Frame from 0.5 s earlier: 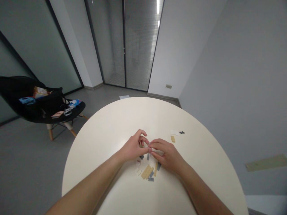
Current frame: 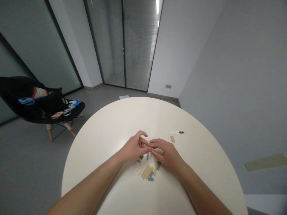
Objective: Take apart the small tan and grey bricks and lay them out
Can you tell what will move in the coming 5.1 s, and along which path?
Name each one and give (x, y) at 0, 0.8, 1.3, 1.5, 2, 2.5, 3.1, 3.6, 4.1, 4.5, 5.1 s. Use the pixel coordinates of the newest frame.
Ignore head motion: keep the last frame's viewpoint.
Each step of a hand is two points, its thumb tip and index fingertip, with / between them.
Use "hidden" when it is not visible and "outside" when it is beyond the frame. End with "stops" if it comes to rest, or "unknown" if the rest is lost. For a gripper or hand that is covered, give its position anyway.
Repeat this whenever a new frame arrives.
narrow grey brick: (150, 148) (168, 155) (178, 159) (178, 152) (179, 138) (178, 138) hidden hidden (173, 139) (173, 139) hidden
left hand: (150, 149)/(147, 139) (148, 147)/(149, 148) (146, 146)/(147, 147) (145, 146)/(147, 147) (145, 146)/(147, 147) (145, 146)/(147, 147) (144, 145)/(145, 146) (145, 149)/(146, 151) (145, 148)/(146, 150) (145, 147)/(145, 149) (141, 148)/(143, 147)
right hand: (152, 150)/(148, 147) (154, 147)/(151, 147) (171, 141)/(168, 141) (175, 156)/(174, 154) (180, 139)/(178, 136) (178, 138)/(176, 136) (169, 138)/(169, 134) (169, 140)/(167, 137) (171, 141)/(169, 137) (171, 141)/(169, 137) (173, 142)/(170, 140)

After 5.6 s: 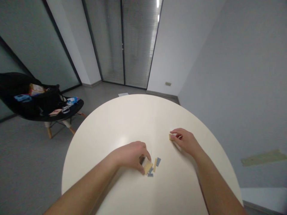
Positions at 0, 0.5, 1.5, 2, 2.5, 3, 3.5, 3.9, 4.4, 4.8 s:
wide tan plate: (147, 167) (145, 166) (150, 147) (151, 146) (150, 147) (149, 148) (147, 150) (137, 146) stops
left hand: (146, 175)/(152, 164) (142, 176)/(147, 165) (147, 154)/(155, 141) (147, 147)/(150, 135) (150, 144)/(148, 139) (149, 143)/(146, 138) (147, 144)/(146, 143) (135, 140)/(138, 141) (137, 142)/(139, 143) (140, 142)/(141, 144)
right hand: (172, 136)/(170, 134) (173, 134)/(171, 133) (150, 150)/(151, 150) (153, 148)/(156, 152) (151, 153)/(153, 156) (150, 154)/(147, 142) (155, 150)/(152, 148) (156, 151)/(154, 152) (154, 153)/(151, 151) (150, 159)/(148, 152)

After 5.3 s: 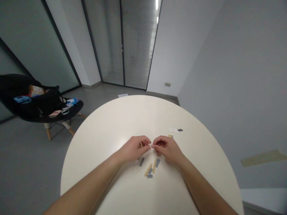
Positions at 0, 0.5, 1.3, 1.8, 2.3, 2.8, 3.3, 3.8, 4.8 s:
small white brick: (151, 145) (150, 142) (150, 144) (150, 143) (170, 133) (175, 138) stops
grey wedge plate: (158, 162) (158, 162) (158, 162) (158, 162) (158, 162) (158, 162) (157, 163) (156, 163) (152, 143)
left hand: (150, 147)/(151, 148) (149, 147)/(151, 141) (149, 147)/(149, 134) (150, 148)/(150, 136) (150, 147)/(151, 140) (150, 150)/(151, 149) (159, 169)/(162, 166) (157, 166)/(162, 165) (154, 143)/(149, 143)
right hand: (152, 146)/(153, 146) (153, 141)/(153, 141) (150, 148)/(148, 142) (152, 147)/(147, 139) (170, 136)/(169, 130) (177, 142)/(174, 136) (177, 141)/(175, 136) (177, 141)/(175, 137) (154, 144)/(153, 144)

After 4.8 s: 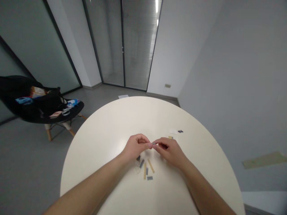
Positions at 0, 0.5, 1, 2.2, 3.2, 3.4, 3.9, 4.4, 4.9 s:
grey wedge plate: (152, 145) (151, 144) (167, 136) (179, 140) stops
left hand: (154, 145)/(149, 144) (153, 144)/(148, 144) (151, 143)/(150, 144) (149, 142)/(148, 143) (148, 142)/(147, 143) (148, 141)/(147, 142) (147, 141)/(147, 142) (141, 135)/(140, 134) (141, 149)/(143, 150)
right hand: (154, 146)/(153, 146) (152, 149)/(150, 140) (167, 139)/(166, 133) (178, 144)/(177, 138) (177, 143)/(175, 137) (177, 143)/(175, 137) (177, 142)/(175, 137) (177, 142)/(175, 137) (178, 138)/(177, 135)

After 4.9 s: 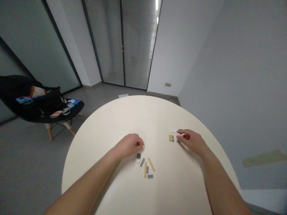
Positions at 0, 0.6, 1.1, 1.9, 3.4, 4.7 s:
long thin tan strip: (152, 164) (150, 163) (149, 159) (150, 157) (151, 144) hidden
long thin tan strip: (145, 170) (145, 170) (145, 170) (145, 170) (145, 170) (146, 162)
left hand: (141, 147)/(144, 148) (146, 163)/(146, 162) (146, 162)/(146, 162) (148, 156)/(148, 159) (149, 145)/(149, 149) (147, 175)/(147, 163)
right hand: (178, 137)/(177, 133) (155, 171)/(146, 156) (153, 167)/(147, 158) (154, 158)/(154, 158) (153, 144)/(156, 143) (181, 130)/(181, 127)

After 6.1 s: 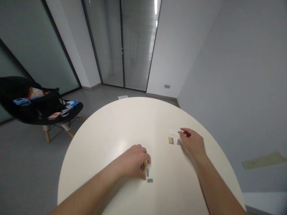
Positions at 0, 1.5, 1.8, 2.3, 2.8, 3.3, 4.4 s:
long thin tan strip: (145, 168) (151, 148) (151, 148) (172, 135) (183, 137) stops
left hand: (146, 180)/(149, 166) (150, 148)/(150, 148) (149, 147)/(148, 149) (147, 143)/(148, 143) (146, 143)/(147, 145) (146, 143)/(147, 145) (138, 141)/(139, 141)
right hand: (181, 132)/(181, 130) (152, 151)/(152, 151) (152, 150)/(152, 151) (173, 137)/(173, 136) (185, 139)/(185, 140) stops

